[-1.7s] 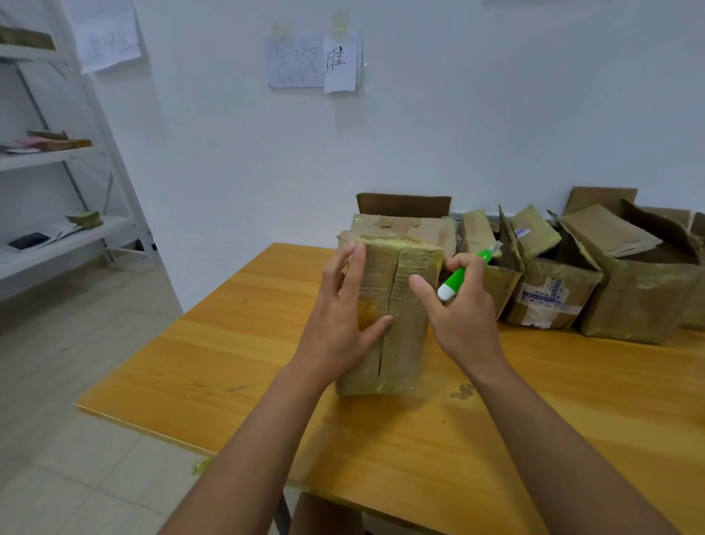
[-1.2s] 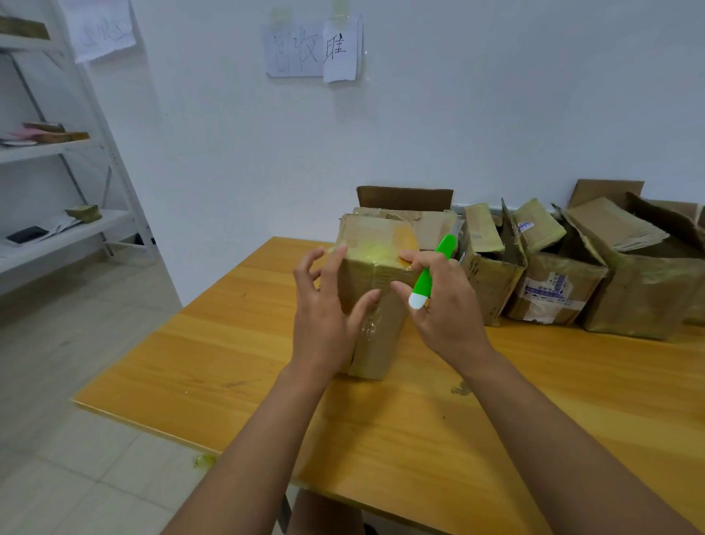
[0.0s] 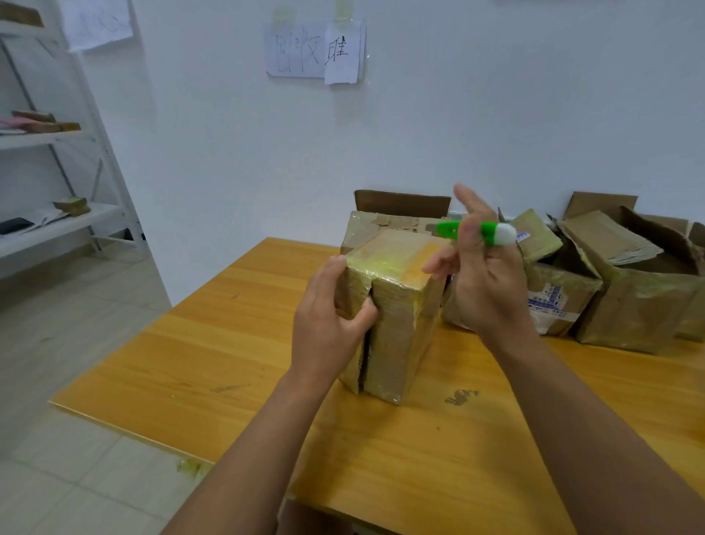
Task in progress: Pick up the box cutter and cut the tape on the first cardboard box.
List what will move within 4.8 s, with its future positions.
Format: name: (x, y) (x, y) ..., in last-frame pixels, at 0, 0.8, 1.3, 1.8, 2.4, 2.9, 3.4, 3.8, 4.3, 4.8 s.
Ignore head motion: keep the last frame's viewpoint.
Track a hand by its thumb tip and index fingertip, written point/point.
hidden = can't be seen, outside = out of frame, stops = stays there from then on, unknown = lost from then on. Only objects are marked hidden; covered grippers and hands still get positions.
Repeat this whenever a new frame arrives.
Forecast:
green box cutter: (474, 232) (398, 228) (406, 230) (402, 238) (395, 229) (406, 217) (427, 225) (428, 218) (437, 212) (423, 223)
small cardboard box with yellow tape: (393, 314) (397, 327) (397, 326) (399, 333) (396, 334) (396, 332) (398, 328) (398, 323) (409, 317) (401, 297)
left hand: (370, 299)/(344, 254) (380, 300)/(343, 257) (378, 300)/(346, 260) (381, 298)/(356, 260) (369, 305)/(351, 265) (346, 300)/(336, 260) (343, 282)/(326, 251) (420, 321)/(381, 288) (412, 304)/(361, 257) (398, 300)/(367, 243)
right hand: (472, 215)/(457, 187) (370, 235)/(379, 243) (392, 233)/(393, 250) (385, 245)/(394, 254) (379, 234)/(380, 242) (390, 220)/(384, 221) (401, 215)/(404, 232) (407, 204)/(406, 221) (422, 192)/(411, 215) (410, 204)/(400, 229)

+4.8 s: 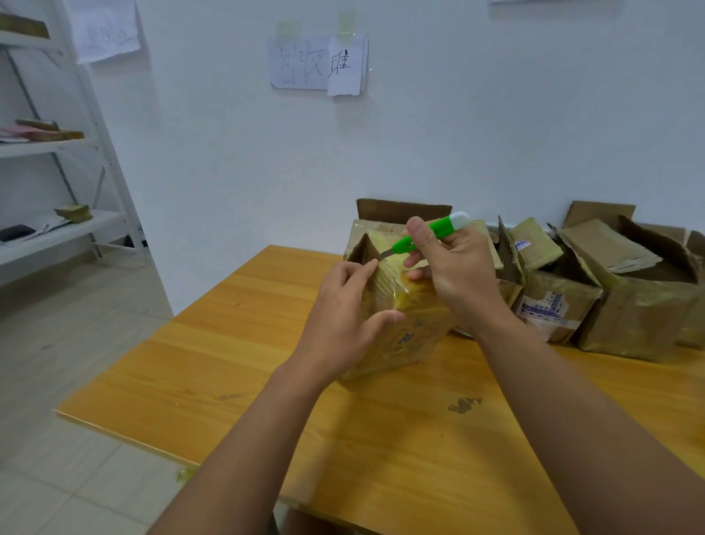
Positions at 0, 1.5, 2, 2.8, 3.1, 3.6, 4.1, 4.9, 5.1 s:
green box cutter: (427, 234) (451, 252) (488, 236) (406, 265) (408, 273) (446, 259) (438, 271) (456, 350) (456, 349)
small cardboard box with yellow tape: (405, 306) (407, 289) (410, 285) (389, 305) (392, 315) (402, 300) (398, 311) (411, 345) (407, 346)
left hand: (403, 309)/(372, 252) (419, 322)/(397, 269) (403, 324)/(391, 269) (388, 349)/(368, 304) (395, 365)/(373, 325) (385, 330)/(363, 314) (391, 358)/(367, 320) (379, 374)/(342, 293) (386, 365)/(333, 292)
right hand: (415, 215)/(405, 239) (441, 233)/(429, 258) (482, 224)/(482, 189) (385, 269)/(384, 254) (383, 275)/(383, 262) (420, 260)/(422, 244) (396, 296)/(423, 246) (413, 385)/(436, 327) (416, 381)/(437, 327)

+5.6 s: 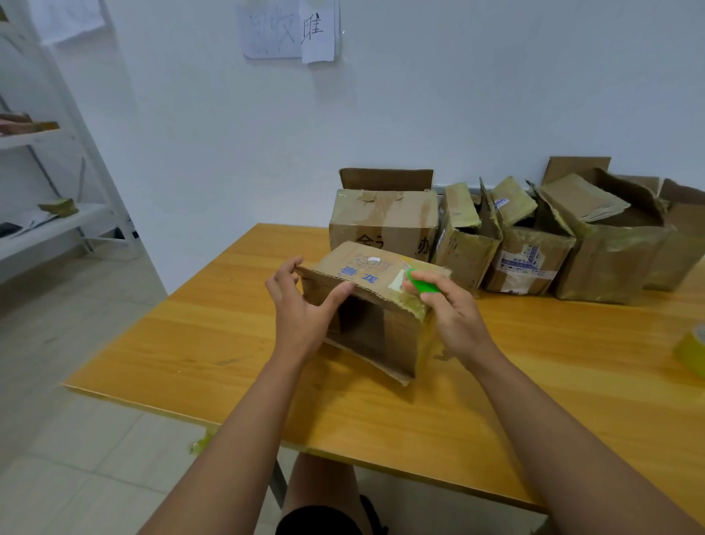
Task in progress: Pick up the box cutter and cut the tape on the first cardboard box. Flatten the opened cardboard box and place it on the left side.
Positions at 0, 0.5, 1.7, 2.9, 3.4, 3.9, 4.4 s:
green box cutter: (424, 286) (452, 278) (421, 280) (400, 258) (342, 250) (320, 254) (320, 255)
small cardboard box with yellow tape: (372, 303) (367, 299) (349, 292) (334, 302) (296, 306) (280, 316) (266, 316)
left hand: (350, 285)/(305, 258) (341, 262)/(300, 254) (315, 292)/(294, 242) (259, 273)/(253, 272) (231, 266)/(220, 295) (229, 276)/(230, 299) (218, 288)/(197, 305)
right hand: (423, 293)/(405, 276) (418, 283)/(441, 274) (393, 301)/(412, 286) (367, 278)/(396, 263) (314, 271)/(351, 248) (296, 291)/(324, 257) (290, 288)/(325, 260)

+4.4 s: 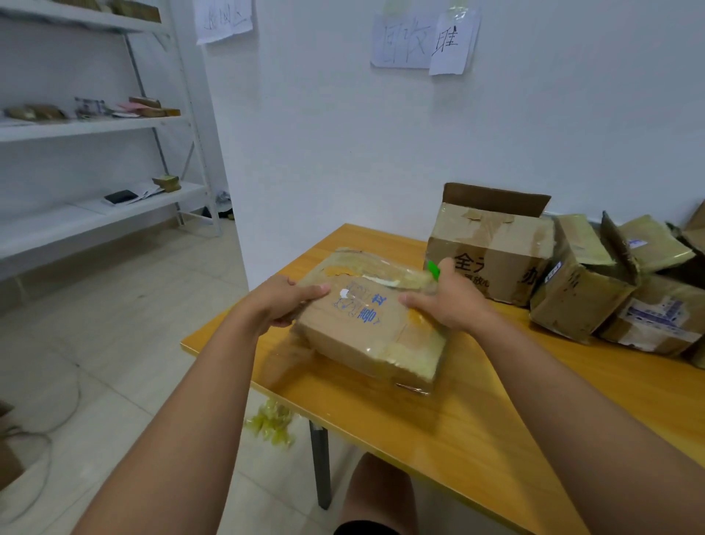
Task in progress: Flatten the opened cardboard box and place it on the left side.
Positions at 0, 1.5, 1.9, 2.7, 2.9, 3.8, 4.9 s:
green box cutter: (432, 269) (464, 294) (489, 300) (456, 280) (454, 275) (468, 330) (395, 303)
small cardboard box with yellow tape: (369, 320) (387, 328) (400, 334) (417, 327) (416, 326) (417, 345) (337, 334)
left hand: (331, 284)/(305, 296) (405, 311)/(386, 284) (389, 295)/(380, 301) (373, 347)/(340, 291) (371, 339)/(345, 301) (426, 344)/(408, 312) (372, 341)/(338, 307)
right hand: (398, 297)/(434, 275) (441, 337)/(457, 286) (479, 330)/(485, 309) (420, 297)/(450, 276) (420, 289)/(447, 271) (445, 347)/(474, 315) (382, 314)/(402, 299)

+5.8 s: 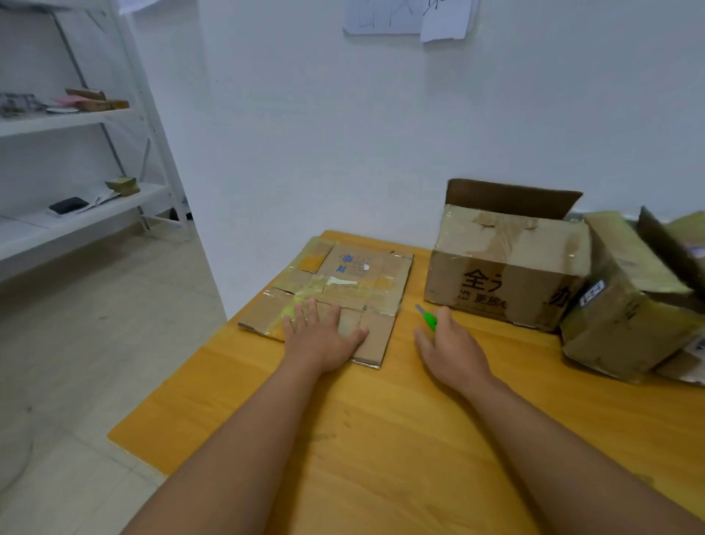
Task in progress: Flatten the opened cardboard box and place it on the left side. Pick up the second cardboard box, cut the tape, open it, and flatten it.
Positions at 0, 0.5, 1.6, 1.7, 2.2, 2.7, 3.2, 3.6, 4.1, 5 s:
green box cutter: (428, 319) (431, 323) (615, 240) (636, 237) (635, 271) (631, 274) (646, 290) (653, 293) outside outside
small cardboard box with yellow tape: (334, 296) (341, 288) (327, 278) stops
long cardboard box with white shipping label: (628, 298) (628, 298) (628, 298) (628, 298) (628, 298) (628, 298) (628, 298) (638, 296) (675, 345) (672, 365)
left hand: (366, 326)/(334, 302) (374, 314)/(346, 295) (510, 251)/(488, 203) (528, 250)/(510, 201) (527, 289)/(519, 237) (525, 266)/(525, 247) (585, 313)/(590, 262) (612, 365)/(614, 303) (596, 387)/(629, 320) (598, 387)/(610, 301)
right hand: (417, 325)/(433, 328) (426, 328)/(437, 331) (589, 261)/(607, 241) (613, 260)/(628, 238) (626, 286)/(641, 278) (620, 288)/(627, 269) (629, 306)/(648, 290) (639, 313)/(659, 297) (701, 387)/outside outside

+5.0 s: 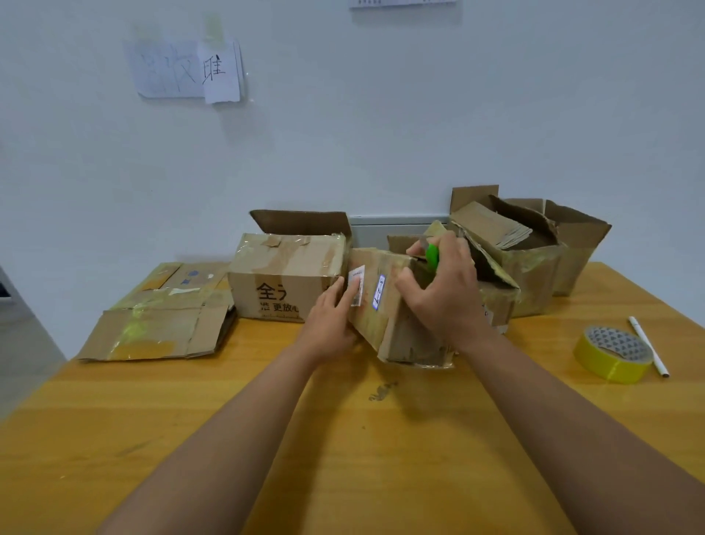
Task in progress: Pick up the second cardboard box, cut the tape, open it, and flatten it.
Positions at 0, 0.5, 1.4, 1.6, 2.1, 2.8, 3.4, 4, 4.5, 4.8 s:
green box cutter: (431, 256) (541, 239) (446, 380) (467, 365) (432, 321) (322, 325) (314, 304) (296, 306) stops
long cardboard box with white shipping label: (397, 306) (423, 316) (355, 408) (361, 386) (343, 355) (347, 354) (348, 360) stops
left hand: (362, 334)/(356, 274) (376, 379)/(328, 283) (322, 404)/(278, 364) (302, 374)/(251, 343) (304, 399)/(261, 322) (281, 364)/(266, 317) (280, 335)/(268, 300) (277, 330)/(269, 297) (279, 329)/(273, 300) (280, 334)/(266, 323)
right hand: (402, 270)/(418, 256) (502, 243)/(524, 249) (412, 395)/(444, 345) (424, 372)/(463, 348) (414, 328)/(450, 320) (315, 333)/(301, 315) (308, 308)/(298, 295) (293, 311)/(281, 301) stops

